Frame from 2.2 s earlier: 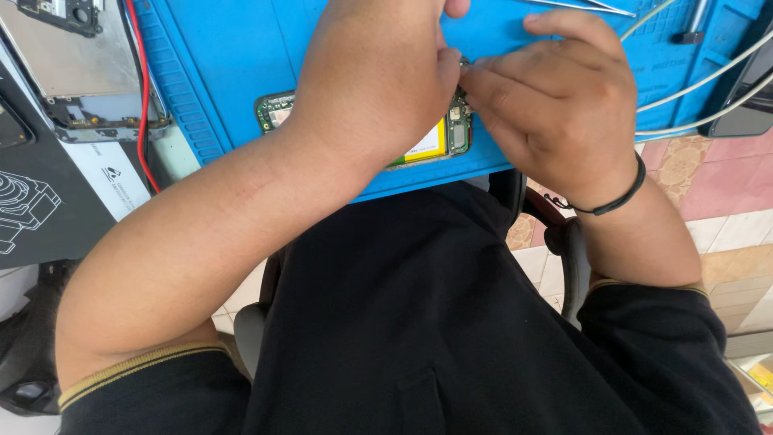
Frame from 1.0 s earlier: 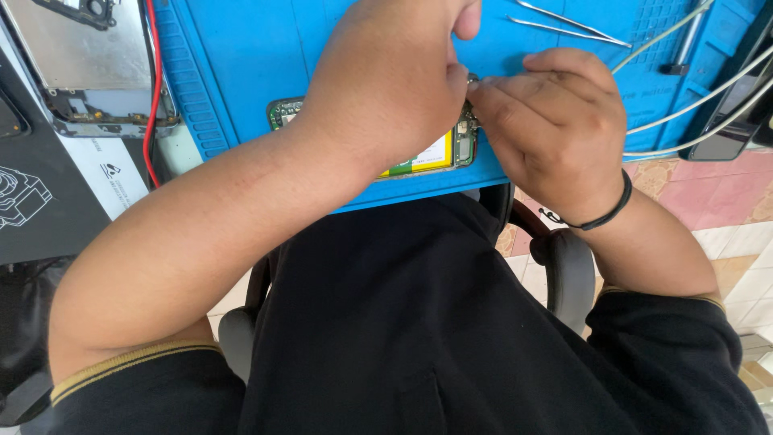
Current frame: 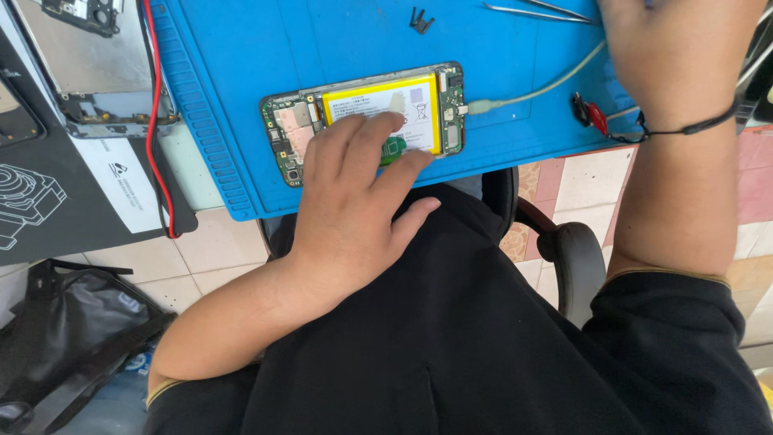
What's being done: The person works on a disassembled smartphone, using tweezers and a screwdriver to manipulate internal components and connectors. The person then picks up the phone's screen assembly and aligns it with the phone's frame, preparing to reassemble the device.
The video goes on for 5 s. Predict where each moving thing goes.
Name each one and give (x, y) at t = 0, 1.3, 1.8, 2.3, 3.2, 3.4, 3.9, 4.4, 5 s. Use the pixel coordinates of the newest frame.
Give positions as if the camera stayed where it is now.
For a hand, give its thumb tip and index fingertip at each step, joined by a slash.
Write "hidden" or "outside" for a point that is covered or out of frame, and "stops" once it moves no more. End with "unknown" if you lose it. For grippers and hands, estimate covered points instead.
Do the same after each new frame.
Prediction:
black plastic speaker cover: hidden (477, 130) (456, 119) (454, 116) (454, 118) (452, 118) (455, 112) (451, 115) (443, 113)
left hand: (429, 209)/(423, 156) (435, 212)/(442, 163) (437, 216)/(445, 168) (443, 210)/(453, 147) (439, 207)/(450, 137) (420, 182)/(447, 130) (413, 177)/(447, 134) (411, 183)/(443, 137) (402, 180)/(437, 137)
right hand: (631, 9)/(629, 6) (493, 118)/(485, 92) (462, 102)/(447, 82) (460, 97)/(457, 72) (452, 99)/(454, 78) (453, 101)/(456, 81) (469, 132)/(457, 77) (467, 134)/(452, 84) (451, 187)/(453, 156)

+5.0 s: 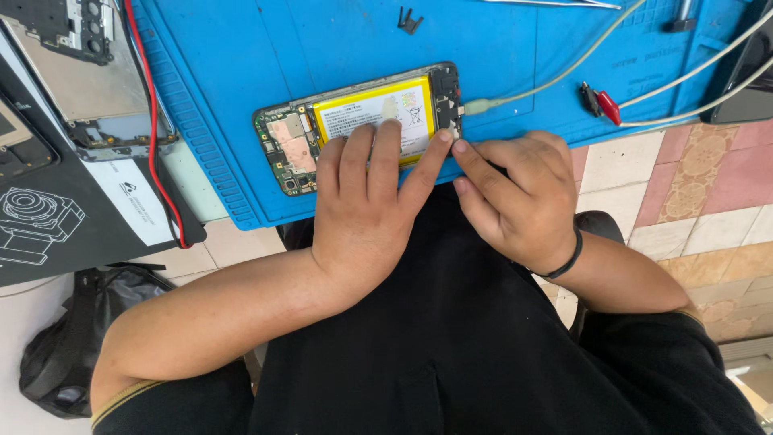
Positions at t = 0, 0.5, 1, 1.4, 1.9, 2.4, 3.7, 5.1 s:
silver precision screwdriver: (686, 6) (686, 6) (686, 6) (686, 6) (686, 6) (686, 6) (686, 6) outside
left hand: (409, 177)/(440, 133) (427, 166)/(425, 116) (448, 68)/(419, 74) (448, 69)/(417, 77) (446, 74)/(420, 71) (450, 69)/(426, 71) (239, 150)/(239, 152) (303, 130)/(295, 131)
right hand: (459, 181)/(459, 150) (448, 179)/(452, 147) (425, 172)/(448, 120) (436, 158)/(439, 115) (434, 151)/(441, 130) (429, 162)/(450, 136) (568, 125)/(579, 127) outside

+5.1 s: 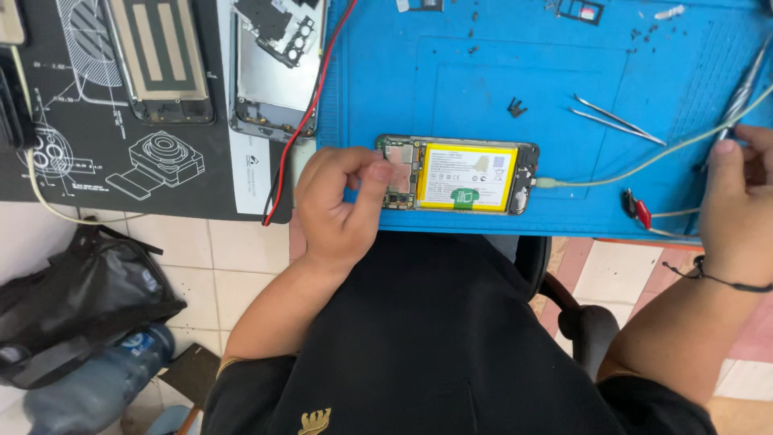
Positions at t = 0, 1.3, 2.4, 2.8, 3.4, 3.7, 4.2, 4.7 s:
silver precision screwdriver: (737, 103) (758, 195) (741, 142) (707, 103) (615, 226) (568, 243) (567, 255) (656, 235)
left hand: (384, 163)/(375, 161) (358, 171)/(348, 166) (331, 172)/(328, 170) (330, 174)/(329, 172) (501, 231)/(483, 150) (478, 245)/(479, 158) (477, 252)/(487, 206) (486, 274)/(489, 206)
right hand: (724, 152)/(733, 140) (755, 219)/(761, 213) (728, 188)/(743, 165) (707, 139)/(717, 112) (635, 227)/(621, 220) (577, 241)/(567, 235) (567, 257)/(560, 245) (653, 251)/(670, 225)

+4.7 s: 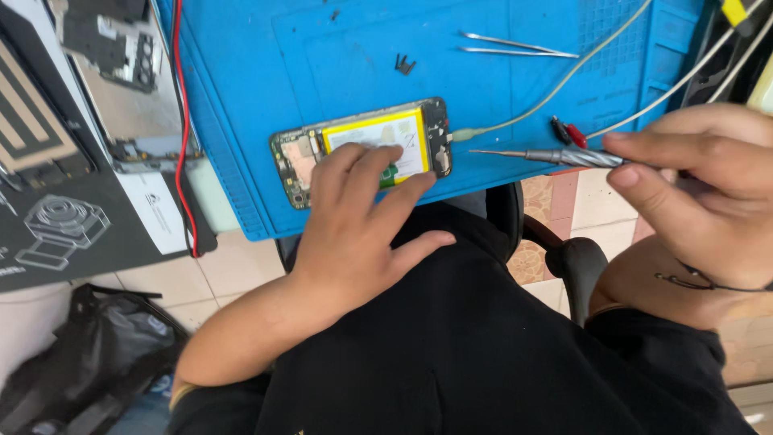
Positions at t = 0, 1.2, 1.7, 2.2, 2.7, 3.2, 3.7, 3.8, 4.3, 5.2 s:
silver precision screwdriver: (589, 158) (461, 139) (458, 136) (469, 134) (453, 137) (452, 138) (450, 139) (450, 139) (473, 129) (513, 110)
left hand: (447, 240)/(425, 172) (458, 233)/(453, 160) (429, 228)/(456, 163) (397, 226)/(461, 160) (392, 226)/(456, 159) (389, 231)/(454, 158) (393, 233)/(454, 158) (392, 233)/(455, 159) (392, 232)/(453, 159) (400, 233)/(449, 160)
right hand: (605, 172)/(613, 140) (510, 143)/(514, 133) (491, 152)/(516, 125) (508, 142)/(548, 126) (496, 143)/(511, 128) (491, 140)/(514, 123) (501, 134)/(509, 121) (480, 151)/(509, 120) (491, 131)/(509, 119) (526, 120)/(543, 92)

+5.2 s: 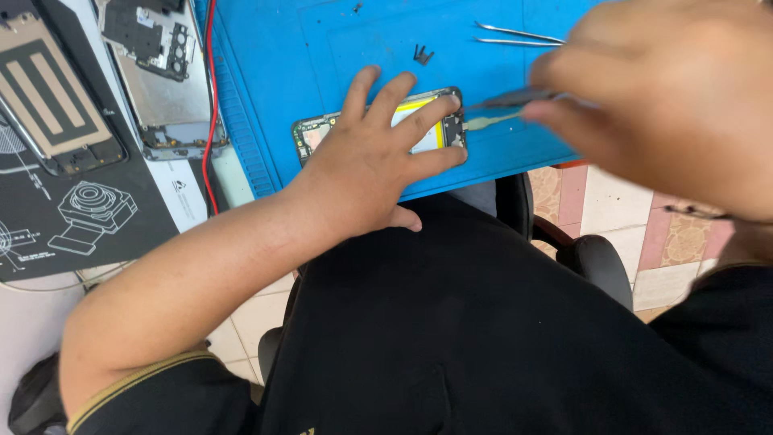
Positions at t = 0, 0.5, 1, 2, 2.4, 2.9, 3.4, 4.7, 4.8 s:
silver precision screwdriver: (529, 97) (699, 82) (691, 38) (634, 22) stops
off-white charging cable: (507, 117) (507, 117) (507, 117) (600, 37) (592, 50) (604, 37) (601, 40) stops
left hand: (413, 230)/(461, 156) (431, 237)/(451, 156) (442, 265)/(447, 191) (389, 206)/(275, 121) (371, 195)/(280, 120) (399, 210)/(355, 134) (401, 215)/(353, 145) (408, 212)/(346, 135) (407, 211)/(345, 137)
right hand: (539, 113)/(556, 84) (730, 101)/(720, 84) (704, 82)/(717, 39) (488, 142)/(480, 122) (472, 152)/(460, 124) (499, 132)/(499, 118) (485, 134)/(491, 127) stops

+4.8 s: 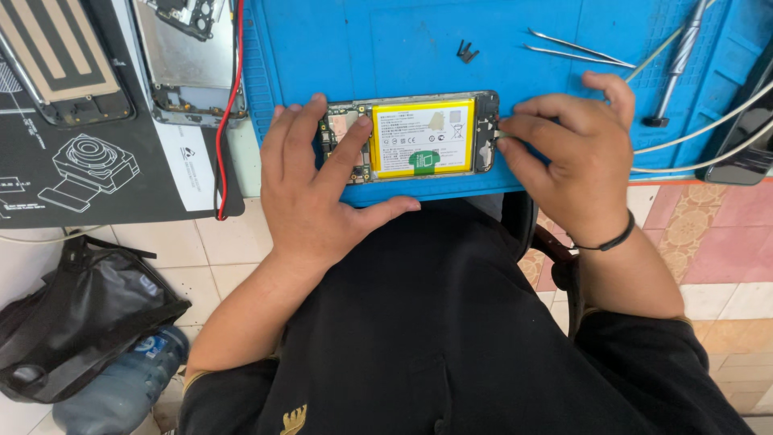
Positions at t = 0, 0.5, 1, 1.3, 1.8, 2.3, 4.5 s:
opened smartphone with yellow-edged battery: (408, 138) (403, 137) (403, 136) (404, 135) (407, 136) (416, 133) (422, 127)
off-white charging cable: (644, 64) (644, 66) (646, 66) (654, 64) (568, 124) stops
left hand: (414, 205)/(364, 121) (409, 204)/(357, 126) (408, 197)/(359, 123) (408, 197)/(359, 121) (395, 196)/(314, 103) (403, 192)/(331, 104) (364, 193)/(328, 154)
right hand: (505, 137)/(507, 132) (505, 140)/(503, 134) (505, 138)/(502, 130) (505, 136)/(505, 129) (502, 143)/(511, 94) (441, 167)/(424, 80) (414, 52)/(419, 4)

